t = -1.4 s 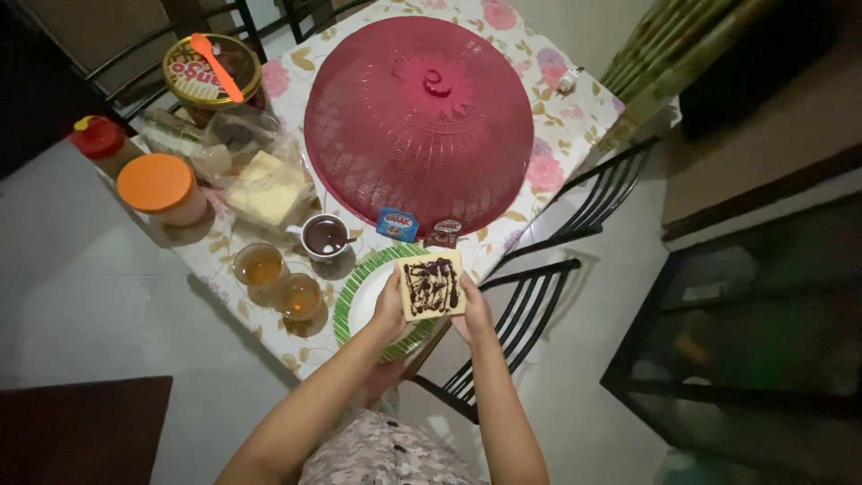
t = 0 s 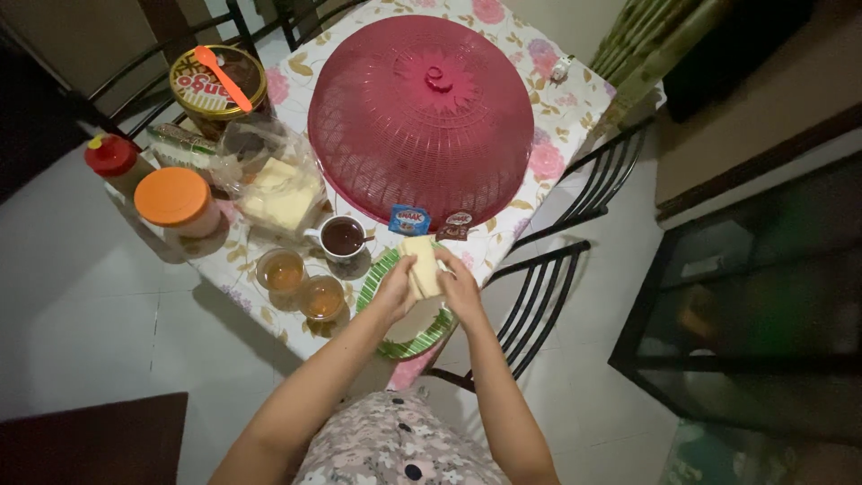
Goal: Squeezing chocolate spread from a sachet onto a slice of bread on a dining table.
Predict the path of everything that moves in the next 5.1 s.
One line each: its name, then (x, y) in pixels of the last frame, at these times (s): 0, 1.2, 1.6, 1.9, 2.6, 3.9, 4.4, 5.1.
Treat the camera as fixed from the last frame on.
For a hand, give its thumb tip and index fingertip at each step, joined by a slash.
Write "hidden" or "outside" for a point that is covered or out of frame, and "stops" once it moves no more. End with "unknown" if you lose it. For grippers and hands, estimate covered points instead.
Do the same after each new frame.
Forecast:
bread slice with chocolate spread: (422, 267) (428, 258) (435, 285) (423, 294) (417, 298) (419, 300) (419, 302) (418, 286)
left hand: (412, 255)/(423, 256) (425, 266)/(421, 262) (434, 282)/(434, 278) (428, 302)/(436, 280) (429, 306)/(430, 285) (427, 308)/(429, 286) (430, 309)/(431, 294) (427, 291)/(429, 275)
right hand: (439, 276)/(433, 254) (447, 278)/(444, 275) (462, 283)/(457, 280) (448, 281)/(448, 278) (436, 282)/(437, 275) (431, 270)/(431, 272) (427, 268)/(428, 269) (432, 275)/(434, 283)

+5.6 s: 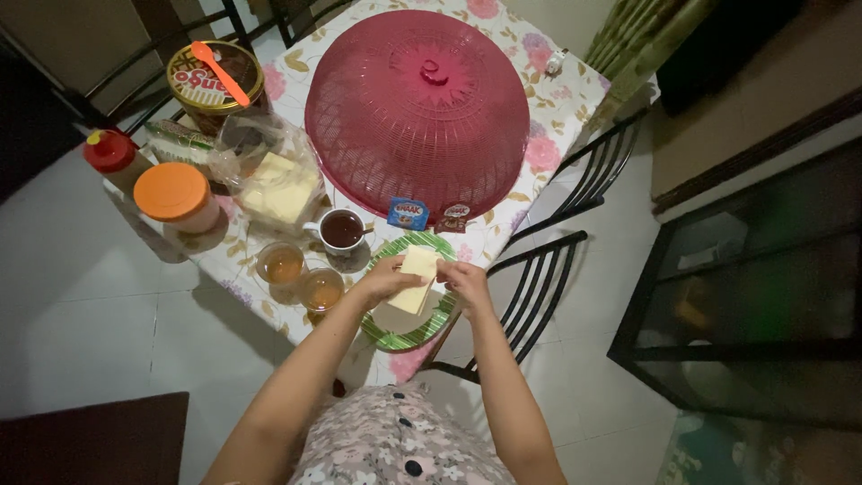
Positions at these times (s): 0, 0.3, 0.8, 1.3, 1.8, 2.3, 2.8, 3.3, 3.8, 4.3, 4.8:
bread slice with chocolate spread: (415, 279) (419, 281) (421, 277) (418, 273) (422, 274) (423, 269) (423, 263) (426, 262) (423, 257) stops
left hand: (426, 281)/(429, 268) (427, 282)/(429, 272) (428, 276)/(429, 263) (426, 272)/(426, 259) (424, 277)/(428, 262) (426, 274)/(427, 257) (427, 273)/(425, 246) (426, 276)/(421, 245) (427, 273)/(410, 243) (426, 275)/(409, 242) (427, 269)/(402, 239)
right hand: (441, 262)/(439, 273) (438, 265)/(438, 268) (436, 275)/(435, 279) (442, 273)/(435, 283) (434, 280)/(435, 284) (432, 282)/(433, 289) (442, 276)/(439, 284) (436, 283)/(437, 290) (439, 278)/(434, 287) (439, 276)/(438, 286) (435, 273)/(432, 281)

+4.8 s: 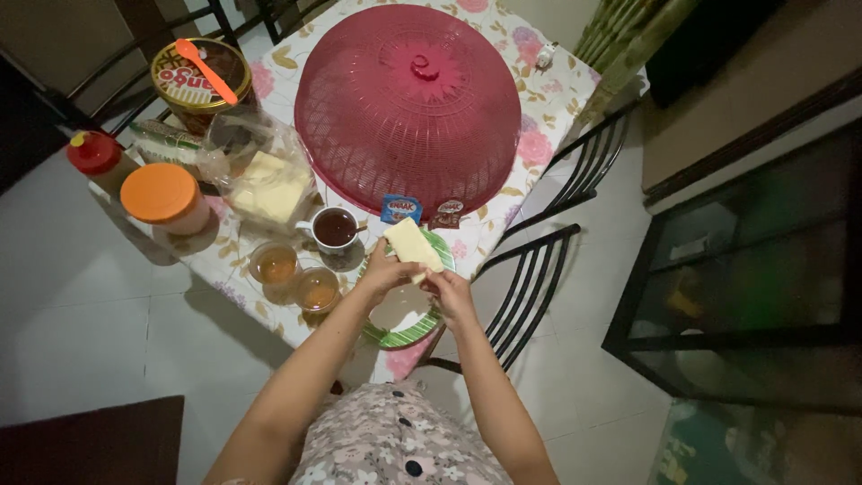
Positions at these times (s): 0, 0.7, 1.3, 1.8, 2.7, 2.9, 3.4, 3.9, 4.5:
bread slice with chocolate spread: (414, 248) (411, 246) (412, 245) (411, 248) (414, 256) (415, 258) (420, 267) (422, 275) (422, 282)
left hand: (420, 266)/(394, 236) (419, 262)/(397, 239) (419, 260)/(397, 236) (418, 263)/(400, 238) (418, 274)/(402, 242) (418, 275)/(404, 244) (419, 283)/(415, 251) (419, 291)/(419, 257) (418, 298)/(422, 263)

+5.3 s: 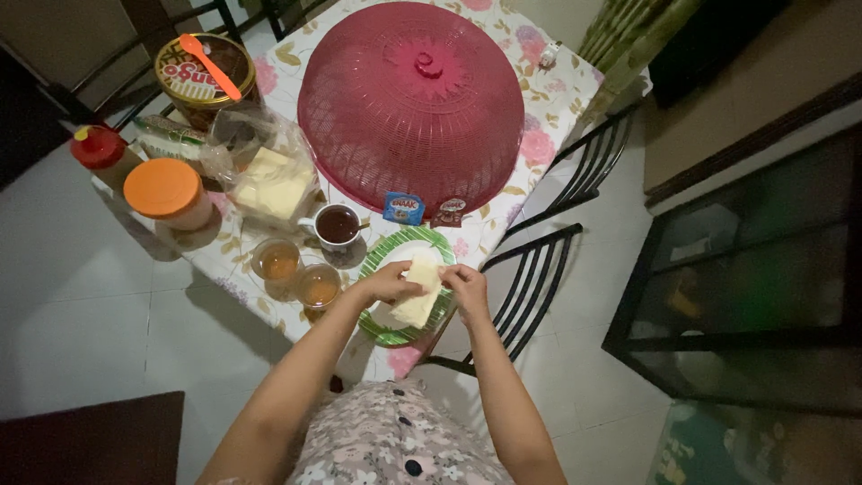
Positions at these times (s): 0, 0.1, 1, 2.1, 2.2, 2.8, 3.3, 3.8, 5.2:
bread slice with chocolate spread: (418, 292) (418, 293) (412, 299) (424, 274) (423, 270) (420, 265) (389, 245) stops
plain white bread slice: (273, 182) (273, 182) (273, 182) (273, 182) (273, 182) (273, 182) (273, 182) (205, 186) (180, 134)
left hand: (424, 291)/(428, 272) (424, 291)/(427, 272) (423, 301)/(429, 285) (408, 271)/(387, 240) (406, 268)/(381, 242) (410, 262)/(398, 237) (375, 211)/(370, 202) (182, 181)/(173, 174) (201, 177)/(195, 161)
right hand: (442, 270)/(441, 271) (450, 269)/(443, 271) (432, 271)/(432, 273) (441, 270)/(444, 269) (439, 270)/(444, 268) (439, 267)/(446, 262) (388, 194)/(387, 191) (210, 156)/(209, 148) (242, 144)/(249, 132)

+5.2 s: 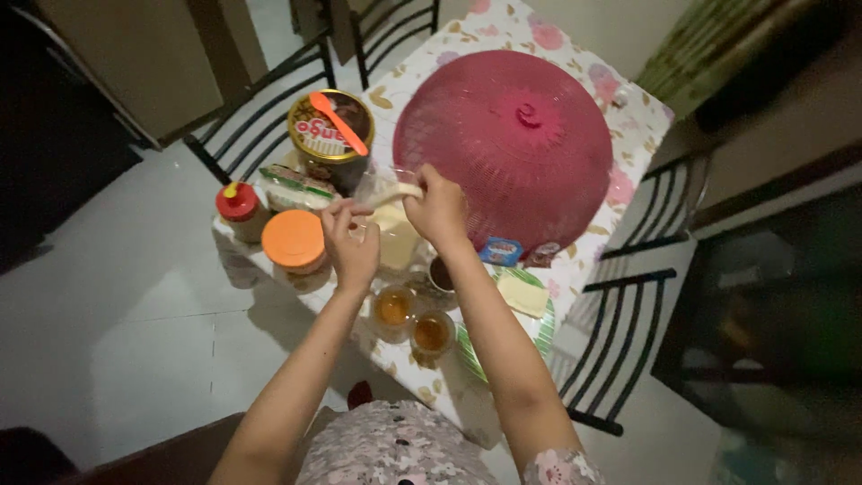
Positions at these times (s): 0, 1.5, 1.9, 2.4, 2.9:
bread slice with chocolate spread: (523, 295) (523, 295) (523, 295) (505, 298) (506, 292)
plain white bread slice: (388, 197) (477, 341) (487, 347) stops
left hand: (370, 226)/(367, 212) (482, 291)/(479, 287) (482, 290)/(479, 285) (480, 293)/(477, 288) (485, 290)/(483, 284)
right hand: (409, 198)/(417, 188) (473, 315)/(475, 294) (483, 319)/(483, 306) (499, 311)/(511, 280) (489, 322)/(492, 315)

